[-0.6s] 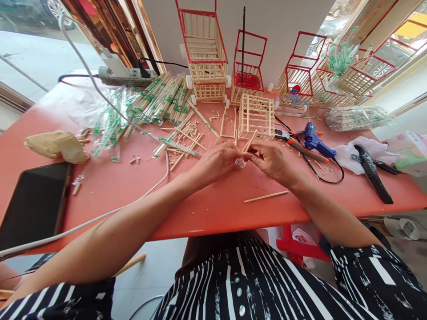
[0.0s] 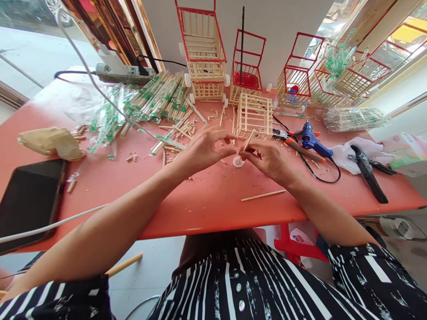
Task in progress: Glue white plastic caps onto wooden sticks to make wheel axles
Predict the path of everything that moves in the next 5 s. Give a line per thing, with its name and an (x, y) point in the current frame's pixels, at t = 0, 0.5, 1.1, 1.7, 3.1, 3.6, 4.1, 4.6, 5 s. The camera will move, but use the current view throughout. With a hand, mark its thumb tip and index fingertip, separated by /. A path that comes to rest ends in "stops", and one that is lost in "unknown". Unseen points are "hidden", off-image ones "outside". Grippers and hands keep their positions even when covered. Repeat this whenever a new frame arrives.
left hand: (236, 148)/(237, 142) (233, 138)/(234, 143) (238, 162)/(238, 157) (239, 163)/(242, 163) (238, 161)/(239, 162) (237, 160)/(234, 165) (239, 162)/(241, 162) stops

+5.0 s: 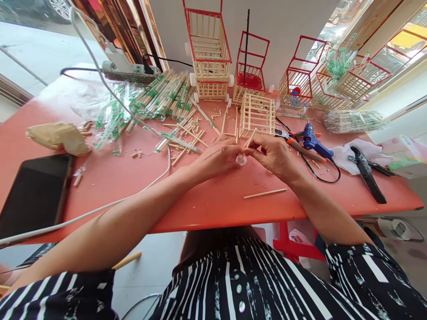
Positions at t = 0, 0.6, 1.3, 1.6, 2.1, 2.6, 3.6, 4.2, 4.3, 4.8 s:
wooden axle stick: (250, 140) (250, 139) (250, 139) (250, 138) (250, 139) (264, 129) (250, 134) stops
white plastic cap: (242, 159) (241, 160) (241, 160) (241, 160) (241, 160) (249, 150) (240, 153) stops
left hand: (242, 161)/(242, 161) (233, 135)/(234, 137) (224, 149)/(237, 147) (240, 162)/(244, 157) (238, 159)/(240, 162) (241, 163)/(246, 146) (215, 139)/(229, 138) (241, 156)/(243, 152) (240, 153)/(241, 154) (239, 152)/(241, 154)
right hand: (241, 148)/(248, 155) (243, 148)/(245, 153) (241, 149)/(245, 156) (241, 149)/(246, 155) (243, 149)/(247, 155) (253, 136)/(256, 145) (241, 141)/(244, 148) stops

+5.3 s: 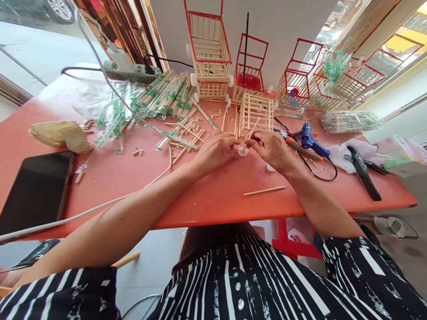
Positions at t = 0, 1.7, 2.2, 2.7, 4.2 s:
wooden axle stick: (264, 190) (264, 190) (264, 190) (264, 190) (254, 192)
right hand: (243, 139)/(248, 148) (284, 111)/(279, 123) (290, 109)/(284, 114) (282, 144)/(279, 144) (254, 188)/(249, 188)

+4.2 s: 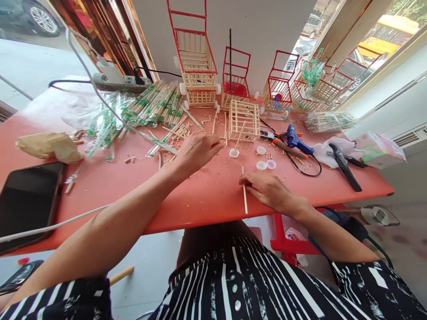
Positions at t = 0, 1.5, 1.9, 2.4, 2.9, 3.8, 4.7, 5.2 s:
white plastic cap: (261, 165) (242, 172) (240, 172) (239, 160) (233, 160) (234, 162) stops
blue hot glue gun: (296, 140) (296, 140) (294, 139) (331, 114) (271, 158) (263, 159) stops
left hand: (222, 144)/(217, 149) (245, 182)/(244, 168) (243, 182)/(245, 171) (239, 169)/(241, 159) (233, 166)/(236, 158) (231, 167)/(236, 161) stops
right hand: (245, 186)/(240, 187) (279, 149)/(280, 129) (296, 147)/(295, 136) (318, 126)/(314, 122) (270, 168)/(267, 172) (263, 169)/(267, 175) (262, 170)/(271, 178) (262, 170)/(267, 175)

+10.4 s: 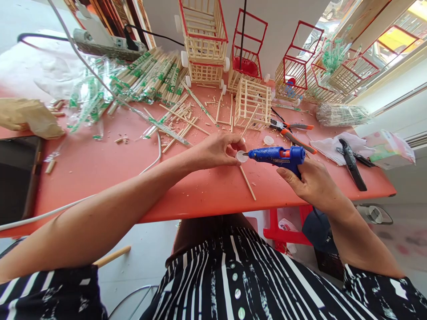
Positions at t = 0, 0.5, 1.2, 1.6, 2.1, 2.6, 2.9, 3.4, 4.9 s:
blue hot glue gun: (280, 156) (279, 158) (279, 156) (278, 158) (278, 160) (279, 160) (275, 168) (303, 137) (310, 138)
wooden axle stick: (248, 181) (248, 181) (248, 181) (248, 181) (248, 181) (248, 181) (248, 181) (248, 181) (256, 176)
left hand: (244, 161)/(245, 157) (243, 162)/(245, 156) (245, 162)/(245, 156) (243, 162)/(245, 156) (244, 162)/(245, 156) (244, 162)/(245, 156) (243, 159)/(244, 152) (246, 154)/(245, 146) (247, 156)/(247, 148)
right hand: (275, 167)/(271, 162) (275, 167)/(271, 165) (276, 167)/(281, 173) (275, 167)/(279, 172) (276, 169)/(280, 173) (277, 169)/(280, 172) (278, 179)/(272, 166) (302, 151)/(305, 133) (267, 185)/(270, 189)

